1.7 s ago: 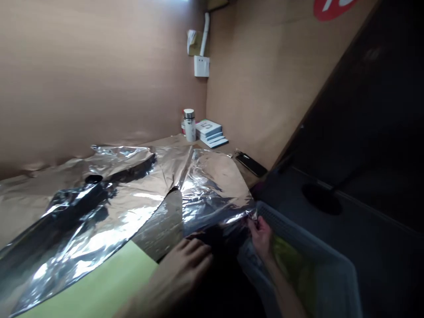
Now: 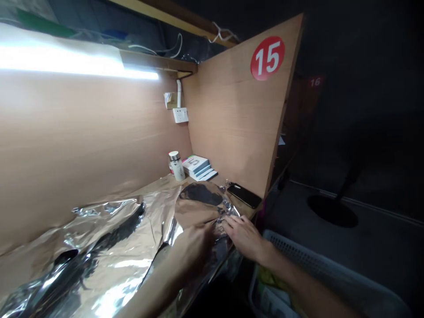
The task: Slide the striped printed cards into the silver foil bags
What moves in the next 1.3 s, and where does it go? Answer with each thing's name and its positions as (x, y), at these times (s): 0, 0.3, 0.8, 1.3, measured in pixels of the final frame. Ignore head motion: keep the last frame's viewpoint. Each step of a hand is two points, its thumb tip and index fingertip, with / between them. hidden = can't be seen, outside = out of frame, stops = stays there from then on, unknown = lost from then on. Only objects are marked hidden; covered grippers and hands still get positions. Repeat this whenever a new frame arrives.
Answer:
silver foil sheet: (205, 216) (203, 217) (157, 207) (147, 230)
left hand: (211, 229)/(208, 233) (216, 243)/(206, 225) (155, 209)/(166, 203) (141, 238)/(133, 229)
right hand: (230, 232)/(221, 226) (231, 221)/(228, 225) (183, 180)/(184, 160) (170, 213)/(176, 206)

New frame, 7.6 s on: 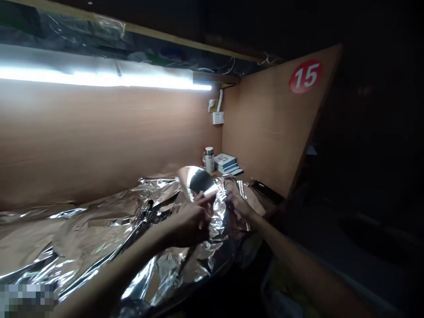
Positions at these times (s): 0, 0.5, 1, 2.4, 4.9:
silver foil sheet: (205, 212) (208, 215) (207, 230) (223, 208) (218, 202)
left hand: (207, 229)/(192, 234) (209, 246)/(206, 225) (187, 244)/(188, 232) (206, 192)/(207, 186) (229, 215)/(228, 205)
right hand: (223, 196)/(220, 200) (229, 181)/(232, 185) unknown

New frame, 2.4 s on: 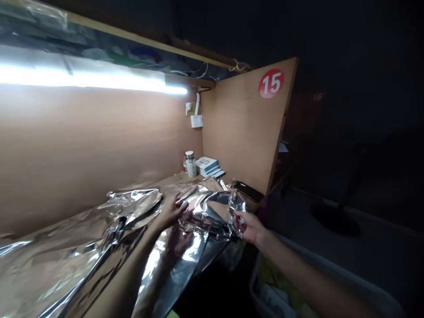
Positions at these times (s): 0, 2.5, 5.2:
silver foil sheet: (207, 215) (201, 209) outside
left hand: (187, 201)/(188, 194) (213, 221)/(212, 210) outside

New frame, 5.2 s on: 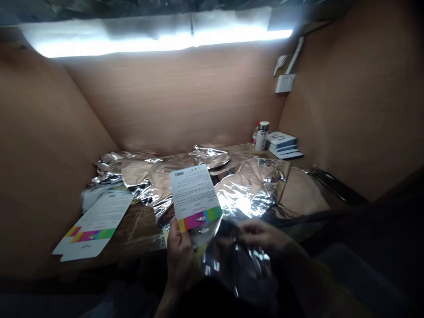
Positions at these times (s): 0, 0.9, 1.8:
silver foil sheet: (237, 261) (240, 271) (229, 238)
white printed card with colored stripe: (195, 200) (190, 219) (197, 209)
left hand: (192, 219)/(190, 214) (183, 236)/(202, 224) (184, 211)/(206, 195)
right hand: (234, 236)/(230, 241) (234, 244)/(232, 241) (234, 252)/(229, 233)

